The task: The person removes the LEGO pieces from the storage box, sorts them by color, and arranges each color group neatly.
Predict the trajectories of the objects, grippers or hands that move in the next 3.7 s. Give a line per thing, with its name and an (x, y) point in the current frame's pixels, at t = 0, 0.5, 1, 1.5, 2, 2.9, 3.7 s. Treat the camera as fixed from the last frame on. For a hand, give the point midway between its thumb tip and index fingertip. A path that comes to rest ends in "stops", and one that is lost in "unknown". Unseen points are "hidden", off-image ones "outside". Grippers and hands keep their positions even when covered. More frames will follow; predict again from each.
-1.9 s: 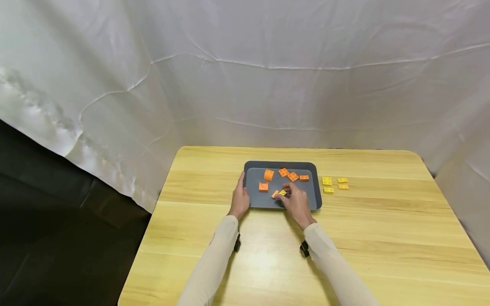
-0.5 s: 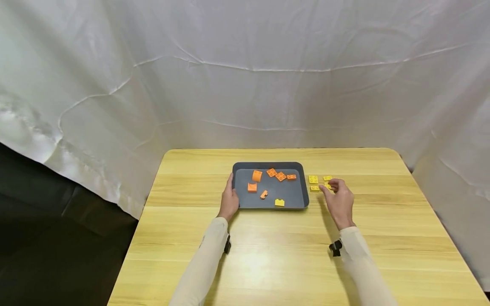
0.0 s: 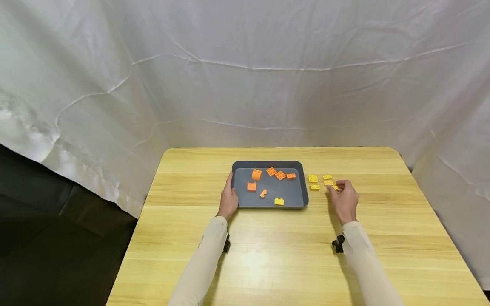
right hand: (334, 184) (331, 184) (330, 184) (330, 186) (330, 186) (321, 175) (278, 190)

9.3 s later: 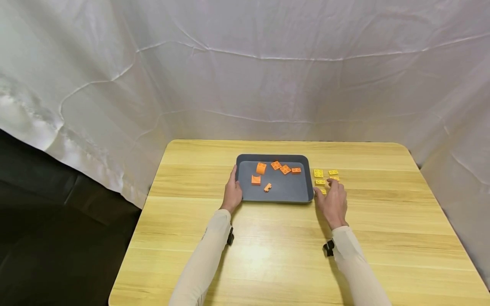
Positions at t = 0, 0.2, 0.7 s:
right hand: (323, 185) (325, 181) (301, 176)

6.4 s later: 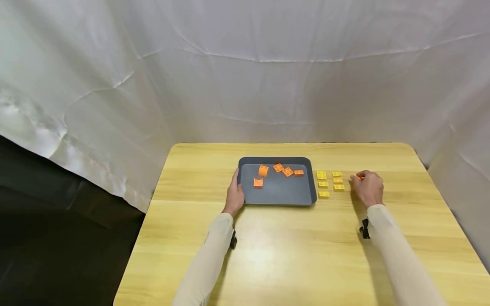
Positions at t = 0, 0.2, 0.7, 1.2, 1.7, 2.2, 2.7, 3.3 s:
right hand: (355, 176) (355, 176) (354, 178) (355, 178) (354, 177) (348, 170) (332, 166) (307, 167)

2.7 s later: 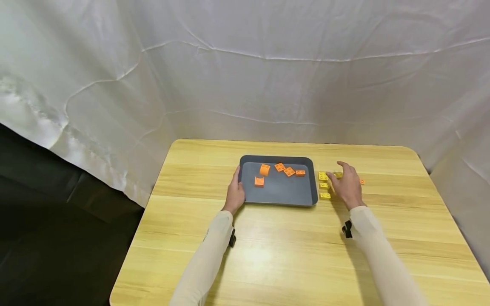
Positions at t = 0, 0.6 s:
right hand: (334, 167) (309, 167)

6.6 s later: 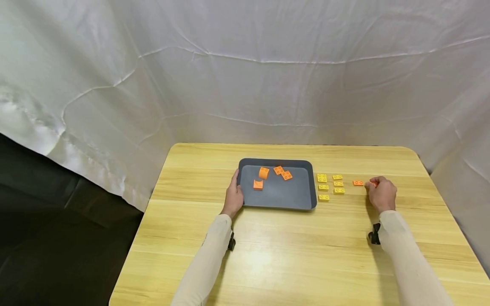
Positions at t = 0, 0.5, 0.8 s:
right hand: (370, 182) (369, 172) (355, 168)

